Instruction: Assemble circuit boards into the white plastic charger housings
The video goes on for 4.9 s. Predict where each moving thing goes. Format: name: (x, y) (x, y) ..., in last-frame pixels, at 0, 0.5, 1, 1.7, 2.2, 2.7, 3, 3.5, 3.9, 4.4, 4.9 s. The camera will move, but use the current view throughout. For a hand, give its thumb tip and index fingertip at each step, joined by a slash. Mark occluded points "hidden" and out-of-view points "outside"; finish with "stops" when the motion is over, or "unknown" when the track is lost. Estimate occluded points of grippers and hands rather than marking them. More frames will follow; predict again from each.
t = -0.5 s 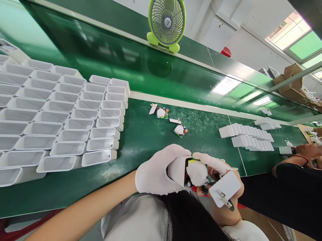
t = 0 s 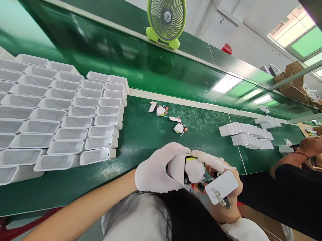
white plastic charger housing: (179, 169) (179, 169) (185, 180) (171, 140) (170, 138) (170, 139) (170, 135) (175, 170) (176, 160) (179, 158) (178, 153)
circuit board with plug cover: (194, 171) (189, 169) (188, 183) hidden hidden hidden hidden (175, 170) (176, 161) (179, 159) (177, 154)
black metal tweezers: hidden hidden hidden (211, 146) (210, 164) (201, 162) (215, 156) (207, 161) (201, 164) (194, 167) (190, 159)
right hand: (201, 181)/(201, 172) (184, 196)/(189, 170) (190, 195)/(199, 175) (204, 141)/(196, 145) (188, 150)/(185, 152) (187, 149)/(182, 152) (197, 148)/(188, 149) (179, 182)/(175, 161) (186, 158)/(194, 164) (189, 156)/(188, 157) (187, 152)/(189, 159)

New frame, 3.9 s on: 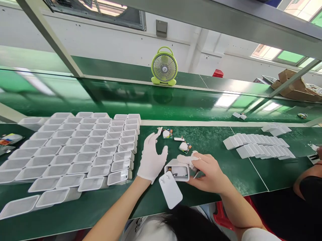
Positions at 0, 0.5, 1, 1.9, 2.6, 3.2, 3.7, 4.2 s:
white plastic charger housing: (177, 171) (181, 169) (181, 166) (180, 161) (180, 161) (179, 161) (173, 159) (182, 115)
circuit board with plug cover: (178, 172) (182, 170) (180, 166) (179, 162) (178, 163) (178, 163) (174, 159) (181, 114)
black metal tweezers: (197, 172) (193, 177) (191, 171) (215, 177) (210, 179) (211, 196) hidden hidden
left hand: (164, 146)/(159, 133) (180, 207)/(176, 161) (187, 195)/(186, 158) (174, 165)/(183, 159) (173, 168)/(185, 159) (176, 166)/(185, 161) (172, 151)/(179, 152) (145, 143)/(140, 145)
right hand: (185, 169)/(192, 173) (187, 167)/(187, 169) (188, 165)/(190, 171) (200, 176)/(200, 177) (194, 176)/(192, 178) (196, 180)/(190, 179) (189, 166)/(190, 165) (179, 117)/(182, 115)

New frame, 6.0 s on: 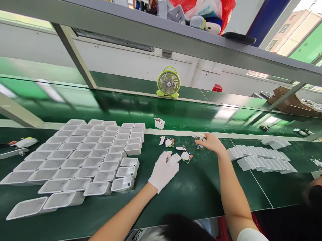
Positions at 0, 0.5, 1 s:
white plastic charger housing: (174, 160) (182, 173) (183, 188)
circuit board with plug cover: (200, 141) (207, 165) (194, 181)
black metal tweezers: hidden (226, 172) (224, 195)
left hand: (179, 164)/(173, 159) (192, 184)/(183, 161) (190, 198)/(190, 174)
right hand: (196, 141)/(201, 141) (220, 176)/(206, 158) (202, 190)/(205, 187)

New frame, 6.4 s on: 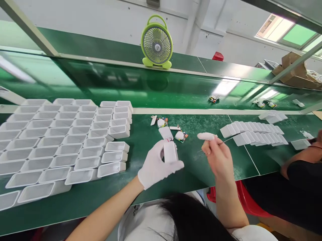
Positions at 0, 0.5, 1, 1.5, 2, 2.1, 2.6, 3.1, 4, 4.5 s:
white plastic charger housing: (170, 152) (169, 148) (167, 149) (166, 149) (168, 152) (168, 152) (172, 163) (198, 103) (190, 101) (182, 100)
circuit board with plug cover: hidden hidden hidden hidden hidden hidden hidden (200, 98) (195, 93) (118, 89)
white plastic charger housing: (119, 131) (119, 131) (119, 131) (119, 131) (119, 131) (119, 131) (119, 131) (119, 131) (160, 135) (162, 138)
black metal tweezers: (223, 141) (201, 161) (198, 167) (195, 166) (192, 168) (192, 167) hidden hidden (195, 107) (183, 133)
left hand: (183, 161)/(175, 153) (182, 155)/(173, 153) (180, 155)/(171, 153) (178, 154)/(170, 152) (180, 158)/(172, 156) (179, 158)/(172, 155) (186, 176)/(179, 152) (148, 133)/(138, 126) (166, 142)/(164, 146) (164, 144)/(161, 137)
right hand: (210, 142)/(202, 143) (189, 157)/(189, 155) (183, 157)/(180, 158) (181, 156)/(177, 158) (181, 159)/(179, 167) (181, 160)/(178, 167) (182, 160)/(177, 155) (195, 103)/(198, 102) (188, 113)/(191, 112) (187, 140)/(184, 133)

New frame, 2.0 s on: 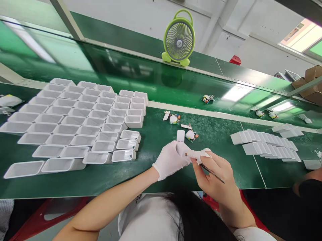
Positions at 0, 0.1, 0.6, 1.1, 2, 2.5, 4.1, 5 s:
white plastic charger housing: (183, 150) (183, 150) (190, 162) (220, 105) (215, 101) (100, 82) stops
circuit board with plug cover: hidden hidden hidden (223, 101) (221, 95) (153, 81) stops
white plastic charger housing: (134, 121) (134, 121) (134, 121) (134, 121) (174, 132) (175, 135) (189, 162) (188, 162)
circuit board with plug cover: (191, 135) (191, 135) (191, 135) (191, 135) (191, 135) (192, 137) (206, 165) (201, 164)
black metal tweezers: (208, 170) (208, 169) hidden hidden (210, 109) (195, 134) (234, 175) (228, 174)
left hand: (191, 158)/(184, 155) (190, 158)/(184, 153) (198, 176)/(193, 151) (161, 128)/(153, 119) (178, 140)/(175, 143) (175, 142)/(172, 133) (189, 168)/(198, 145) (190, 169)/(196, 148)
right hand: (197, 159)/(195, 167) (197, 160)/(195, 167) (198, 160)/(189, 154) (210, 106)/(213, 105) (202, 115)/(205, 114) (197, 141)/(195, 134) (204, 178)/(207, 155) unknown

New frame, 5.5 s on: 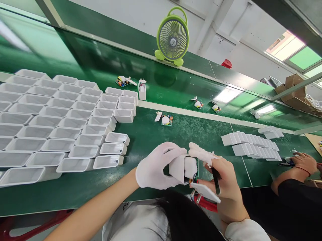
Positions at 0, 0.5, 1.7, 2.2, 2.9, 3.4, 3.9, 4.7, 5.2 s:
white plastic charger housing: (179, 168) (182, 172) (180, 149) (169, 143) (167, 140) (171, 142) (170, 144) (171, 146) (180, 169)
circuit board with plug cover: (190, 168) (185, 174) hidden hidden hidden hidden hidden hidden hidden
circuit board with plug cover: (198, 104) (198, 104) (185, 127) (183, 127) stops
circuit board with plug cover: (216, 108) (216, 108) (216, 108) (199, 107) (193, 123) stops
black metal tweezers: (215, 179) (208, 178) (188, 131) (190, 125) (193, 117) (214, 143) (203, 162) (199, 164) hidden
left hand: (181, 174)/(189, 151) (181, 165)/(184, 162) (187, 157)/(182, 149) (184, 149)/(175, 142) (182, 146)/(171, 143) (183, 148)/(174, 145) (178, 149)/(171, 147) (179, 151)/(172, 150) (183, 181)/(187, 149)
right hand: (191, 181)/(206, 175) (183, 183)/(193, 172) (183, 130)/(188, 122) (195, 110)/(198, 108) (190, 119)/(194, 115) (223, 139)/(204, 137) (187, 155)/(185, 157) (182, 154)/(183, 161) (192, 164)/(179, 157)

